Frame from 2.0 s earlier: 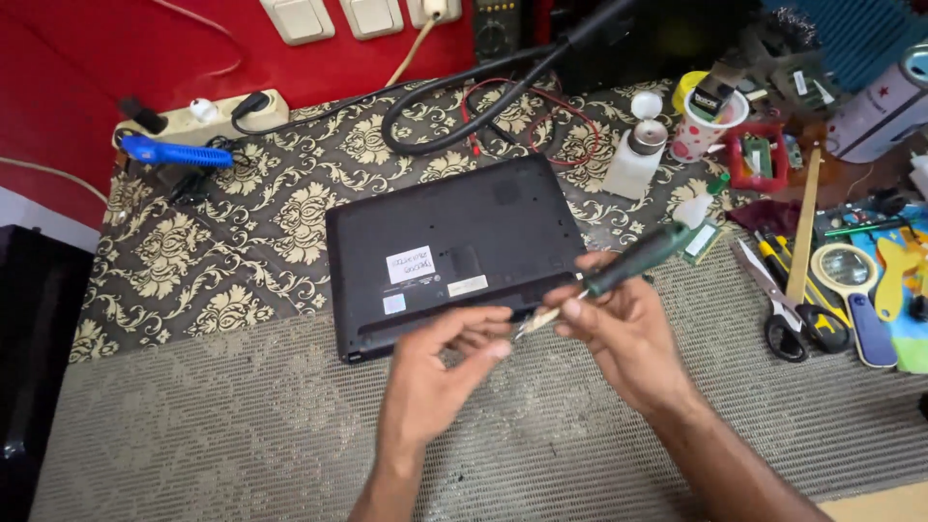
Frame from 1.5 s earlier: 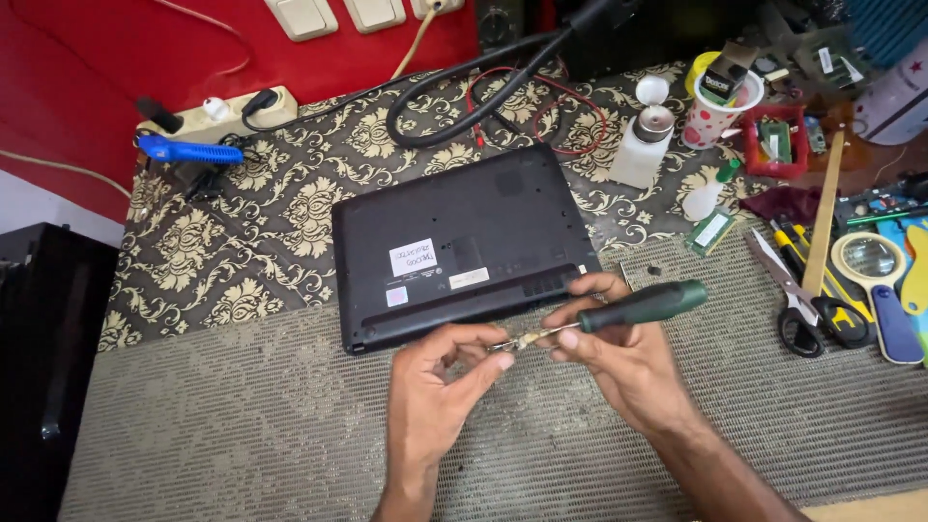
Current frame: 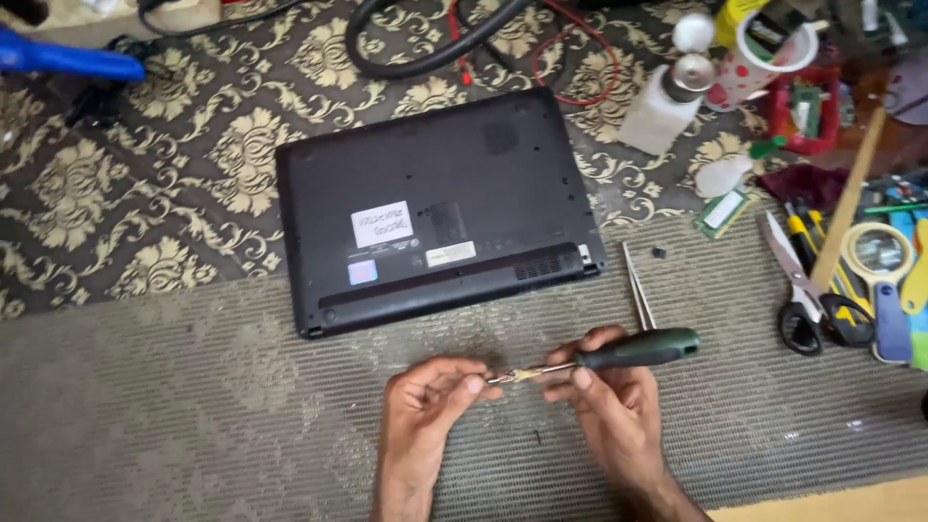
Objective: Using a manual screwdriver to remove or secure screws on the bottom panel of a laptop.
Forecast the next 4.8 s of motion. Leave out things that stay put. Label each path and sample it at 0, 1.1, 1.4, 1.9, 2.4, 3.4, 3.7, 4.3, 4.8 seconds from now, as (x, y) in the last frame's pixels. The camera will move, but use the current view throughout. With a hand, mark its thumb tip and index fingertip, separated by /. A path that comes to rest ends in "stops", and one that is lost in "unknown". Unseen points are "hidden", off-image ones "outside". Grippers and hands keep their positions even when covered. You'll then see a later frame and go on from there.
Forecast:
black laptop: (435, 212) (435, 212) (435, 212) (435, 212) (438, 214) (420, 200) stops
green-handled screwdriver: (599, 358) (558, 339) (559, 339) (686, 191) (630, 140) (704, 144) (695, 148) (685, 153) (701, 144)
left hand: (482, 384)/(485, 369) (456, 386)/(453, 362) (478, 401)/(466, 362) (261, 258)/(234, 231) (304, 197)/(274, 180) (255, 230)/(217, 163) (252, 228)/(220, 163) (255, 225)/(226, 160) (258, 225)/(231, 161)
right hand: (579, 374)/(582, 347) (539, 357)/(546, 318) (528, 361)/(542, 325) (657, 209)/(668, 171) (602, 159)/(613, 124) (667, 170)/(683, 133) (656, 173)/(674, 136) (638, 180)/(649, 153) (659, 167)/(670, 139)

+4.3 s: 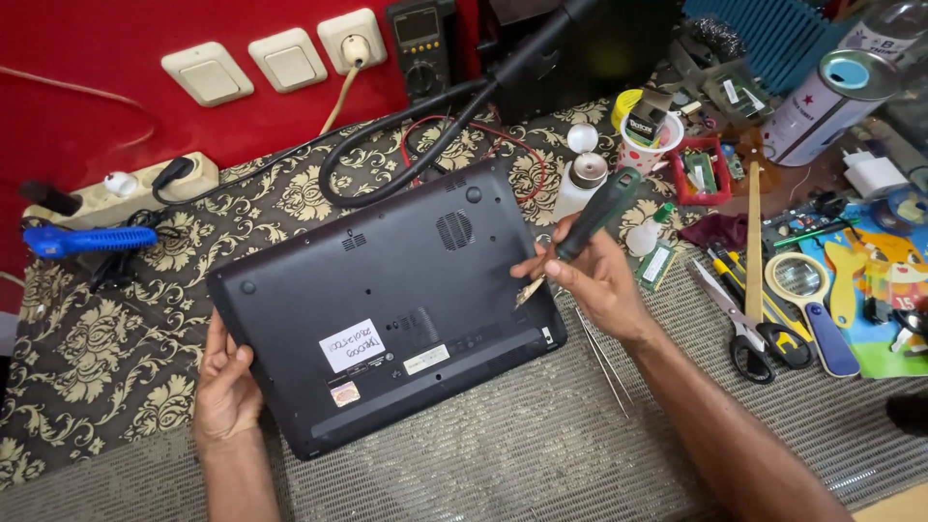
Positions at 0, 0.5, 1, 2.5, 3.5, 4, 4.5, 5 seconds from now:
black laptop: (389, 304) (390, 306) (399, 309) (392, 313) (405, 324) stops
green-handled screwdriver: (577, 239) (585, 231) (584, 235) (575, 243) (538, 233) (413, 202) (319, 214) (295, 215)
left hand: (247, 353)/(221, 301) (250, 353)/(226, 301) (256, 352)/(229, 307) (240, 366)/(213, 304) (278, 357)/(262, 325) (276, 355)/(256, 333) stops
right hand: (547, 266)/(551, 243) (559, 254)/(562, 231) (559, 258)/(568, 226) (553, 273)/(552, 244) (517, 256)/(522, 228) (388, 239)/(393, 202) (310, 248)/(308, 220) (292, 267)/(291, 242)

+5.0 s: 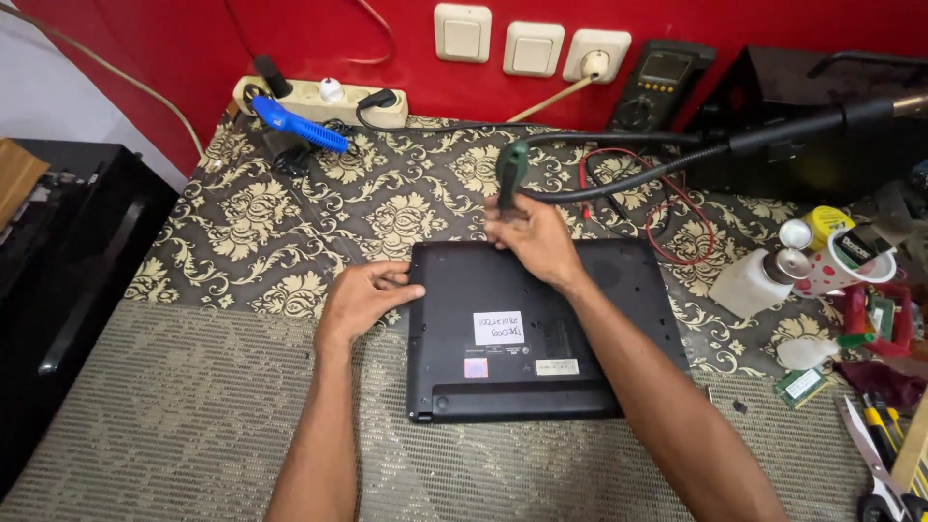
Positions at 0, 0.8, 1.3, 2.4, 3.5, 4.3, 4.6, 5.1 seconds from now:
black laptop: (544, 329) (544, 329) (544, 329) (545, 331) (544, 328) (545, 331) (561, 338) (561, 338)
green-handled screwdriver: (508, 186) (499, 195) (502, 189) (502, 198) (515, 190) (537, 180) (651, 242) (664, 282)
left hand: (423, 299)/(407, 272) (423, 300)/(408, 272) (424, 300)/(408, 271) (426, 301)/(409, 272) (424, 298)/(408, 269) (422, 296)/(408, 270) (451, 269)/(453, 254) (586, 347)/(584, 324)
right hand: (483, 230)/(487, 207) (485, 232)/(488, 216) (490, 226)/(496, 219) (493, 230)/(500, 223) (494, 225)/(493, 203) (506, 212)/(517, 203) (616, 255)/(638, 215) (627, 304)/(648, 265)

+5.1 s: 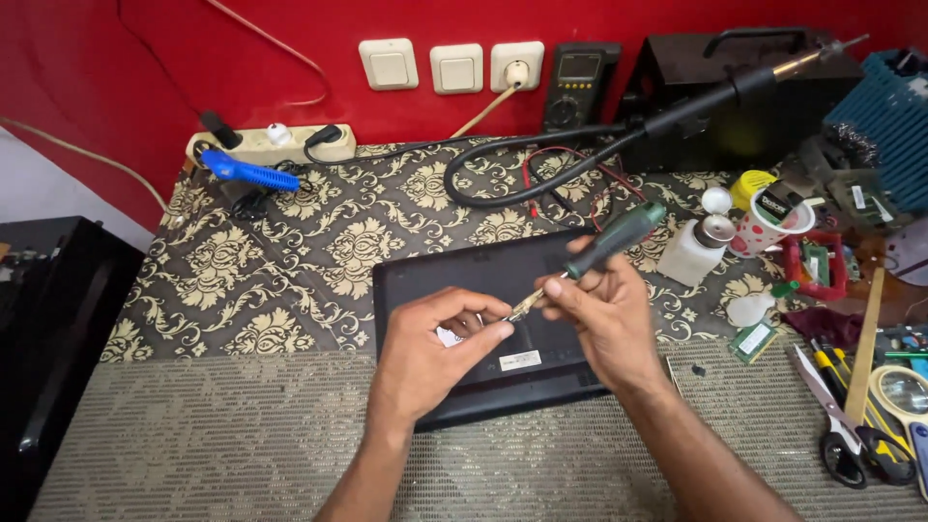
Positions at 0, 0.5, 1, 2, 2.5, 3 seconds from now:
green-handled screwdriver: (586, 260) (590, 263) (590, 268) (586, 271) (578, 277) (591, 262)
left hand: (513, 329)/(509, 309) (511, 327)/(508, 305) (507, 323)/(509, 309) (485, 301)/(485, 288) (484, 298)/(480, 278) (437, 272)/(428, 246)
right hand: (555, 285)/(571, 247) (552, 284)/(584, 244) (542, 299)/(580, 241) (561, 276)/(586, 255) (549, 275)/(560, 264) (572, 262)/(577, 246)

